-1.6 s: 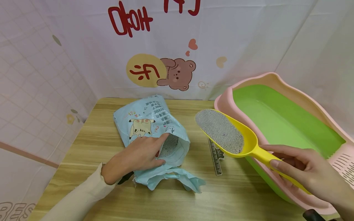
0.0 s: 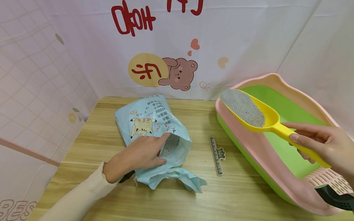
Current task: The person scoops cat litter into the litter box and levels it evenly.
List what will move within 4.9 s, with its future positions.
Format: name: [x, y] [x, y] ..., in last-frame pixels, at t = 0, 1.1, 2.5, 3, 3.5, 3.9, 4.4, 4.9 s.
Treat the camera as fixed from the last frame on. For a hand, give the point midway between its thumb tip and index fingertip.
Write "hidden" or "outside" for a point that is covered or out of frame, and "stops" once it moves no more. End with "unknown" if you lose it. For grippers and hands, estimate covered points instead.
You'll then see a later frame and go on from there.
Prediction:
yellow plastic litter scoop: [264, 118] [277, 111] [269, 121] [273, 120] [280, 115] [285, 109] [289, 102] [268, 114]
right hand: [290, 132] [298, 121] [282, 127] [286, 124] [293, 121] [296, 119] [302, 118] [280, 123]

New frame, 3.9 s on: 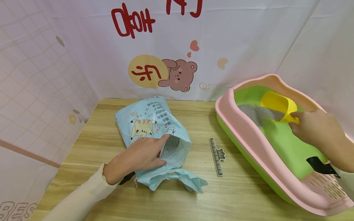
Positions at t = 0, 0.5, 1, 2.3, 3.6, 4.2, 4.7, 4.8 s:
yellow plastic litter scoop: [284, 110] [288, 102] [267, 114] [263, 121] [278, 120] [277, 113] [237, 140] [230, 149]
right hand: [296, 120] [301, 119] [280, 123] [273, 128] [294, 132] [298, 126] [266, 153] [259, 162]

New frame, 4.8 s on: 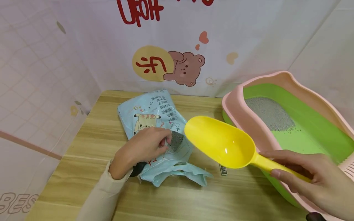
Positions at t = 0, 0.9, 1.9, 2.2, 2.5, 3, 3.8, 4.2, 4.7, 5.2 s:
yellow plastic litter scoop: [239, 150] [204, 158] [193, 154] [190, 150] [187, 148] [181, 146] [177, 142] [177, 140] [179, 141] [183, 148]
left hand: [166, 146] [169, 146] [170, 145] [170, 145] [171, 143] [172, 140] [171, 138] [170, 139] [170, 138] [173, 139]
right hand: [270, 165] [221, 169] [215, 163] [208, 159] [202, 158] [191, 153] [184, 149] [185, 147] [187, 149] [196, 157]

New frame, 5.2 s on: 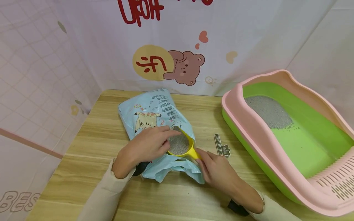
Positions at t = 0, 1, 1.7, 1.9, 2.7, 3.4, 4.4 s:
yellow plastic litter scoop: [184, 147] [196, 158] [202, 162] [205, 164] [216, 169] [229, 170] [243, 157]
right hand: [197, 156] [215, 171] [224, 178] [227, 180] [241, 188] [257, 191] [271, 180]

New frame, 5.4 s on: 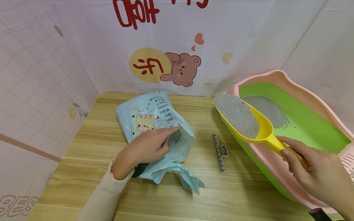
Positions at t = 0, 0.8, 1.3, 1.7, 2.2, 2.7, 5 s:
yellow plastic litter scoop: [257, 128] [275, 112] [281, 111] [277, 114] [270, 117] [267, 121] hidden
right hand: [283, 149] [296, 129] [303, 125] [299, 125] [287, 123] [281, 124] unknown

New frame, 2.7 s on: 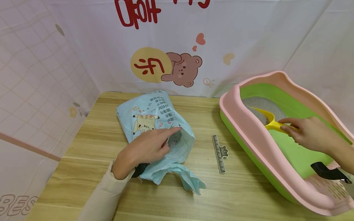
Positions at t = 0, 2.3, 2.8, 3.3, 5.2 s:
yellow plastic litter scoop: [268, 122] hidden hidden [281, 128] hidden

